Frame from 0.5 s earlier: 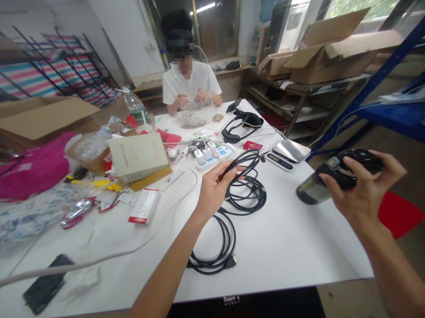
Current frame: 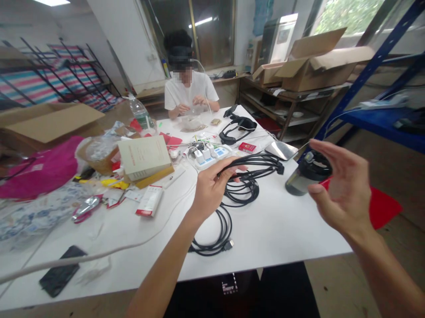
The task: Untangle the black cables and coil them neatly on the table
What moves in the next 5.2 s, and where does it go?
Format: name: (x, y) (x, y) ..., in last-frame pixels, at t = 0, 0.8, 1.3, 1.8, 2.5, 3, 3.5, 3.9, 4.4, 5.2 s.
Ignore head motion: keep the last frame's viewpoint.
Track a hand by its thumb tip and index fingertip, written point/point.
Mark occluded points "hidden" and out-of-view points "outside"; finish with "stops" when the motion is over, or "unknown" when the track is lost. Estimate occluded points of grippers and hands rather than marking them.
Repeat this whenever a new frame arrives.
thick black cable: (252, 166) (232, 232) (243, 205) (255, 225) (205, 241) (208, 239) (209, 239) (209, 230) stops
black cable: (241, 185) (241, 185) (241, 185) (241, 185) (241, 185) (241, 185) (241, 185) (241, 185) (241, 185) (245, 146)
left hand: (237, 166)/(243, 159) (190, 239)/(197, 238) (134, 262)/(143, 261) (180, 252)/(186, 247) (189, 247)/(193, 231) (193, 239)/(188, 221) (189, 242)/(189, 225) (195, 241)/(197, 231) (188, 241)/(189, 233) (183, 243)/(185, 237)
right hand: (305, 186)/(327, 143) (254, 230)/(253, 232) unknown

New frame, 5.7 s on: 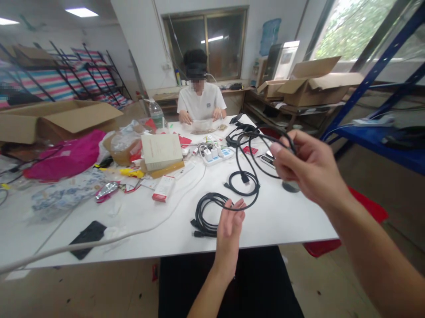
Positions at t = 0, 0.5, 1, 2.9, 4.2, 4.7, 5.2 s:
black cable: (251, 163) (238, 257) (281, 271) (274, 249) (223, 218) (223, 215) (222, 208)
left hand: (234, 212)/(232, 198) (219, 242)/(236, 235) (280, 297)/(276, 267) (200, 236)/(217, 231) (205, 204)/(203, 204) (200, 211)/(194, 197) (199, 212)/(192, 198)
right hand: (271, 146)/(287, 152) (237, 293)/(228, 283) (283, 283)/(276, 275) (331, 251)/(314, 234) (236, 217)/(227, 217) (240, 203)/(240, 194) (241, 195)/(243, 195)

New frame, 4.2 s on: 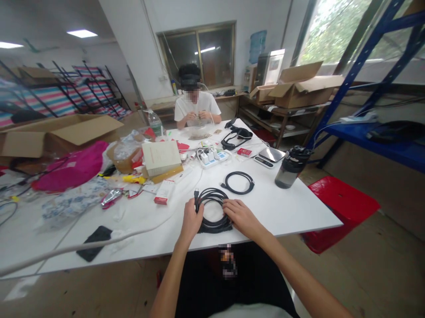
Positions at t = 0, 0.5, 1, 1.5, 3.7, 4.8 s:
black cable: (213, 208) (214, 205) (211, 199) stops
thin black cable: (238, 183) (238, 183) (239, 183) (249, 188) (237, 237) (214, 195)
left hand: (203, 203)/(201, 204) (199, 211)/(193, 199) (198, 212)/(191, 198) (213, 231)/(211, 218) (213, 244)/(225, 239) (206, 204)/(205, 199)
right hand: (232, 214)/(224, 214) (235, 201)/(235, 193) (236, 194)/(239, 194) (239, 198)/(244, 200) (281, 229)/(269, 234) (222, 214)/(221, 214)

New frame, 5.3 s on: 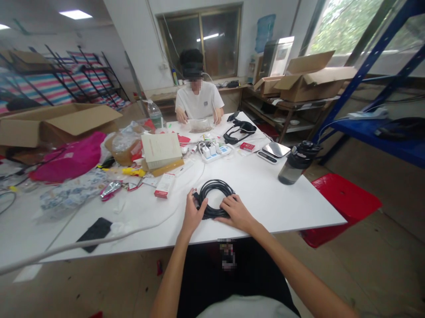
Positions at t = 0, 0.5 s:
thick black cable: (215, 201) (245, 186)
thick black cable: (215, 199) (245, 184)
black cable: (215, 198) (245, 183)
thin black cable: (215, 196) (246, 183)
right hand: (216, 220)/(223, 210) (249, 202)/(252, 190)

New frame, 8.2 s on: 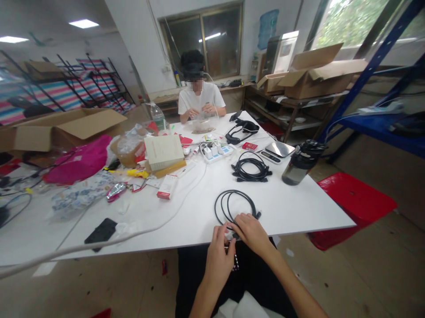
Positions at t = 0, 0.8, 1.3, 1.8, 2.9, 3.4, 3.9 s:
black cable: (252, 164) (252, 164) (252, 164) (252, 164) (252, 164) (248, 165) (257, 150)
thin black cable: (235, 210) (233, 211) (232, 212) (227, 207) (226, 208) (224, 208) (223, 207)
left hand: (233, 237)/(230, 224) (213, 229)/(213, 217) (232, 234)/(229, 223) (219, 224)/(218, 214) stops
right hand: (231, 225)/(235, 227) (230, 232)/(238, 227) (230, 234)/(240, 228) (241, 214)/(242, 210) (246, 199)/(245, 198) (247, 175)/(249, 174) (277, 123)/(268, 128)

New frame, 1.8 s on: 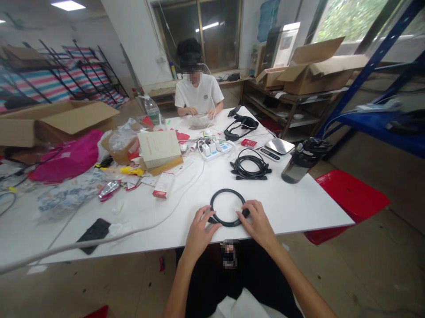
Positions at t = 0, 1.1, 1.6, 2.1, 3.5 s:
black cable: (250, 162) (250, 162) (248, 162) (258, 147) (238, 213)
thin black cable: (228, 208) (227, 209) (225, 210) (223, 209) (221, 221)
left hand: (218, 224)/(217, 214) (217, 223)/(218, 215) (216, 223)/(218, 214) (216, 223)/(217, 212) (175, 235)/(178, 224)
right hand: (241, 213)/(242, 209) (246, 198)/(244, 196) (246, 173)/(248, 172) (280, 119)/(270, 124) (322, 171)/(295, 170)

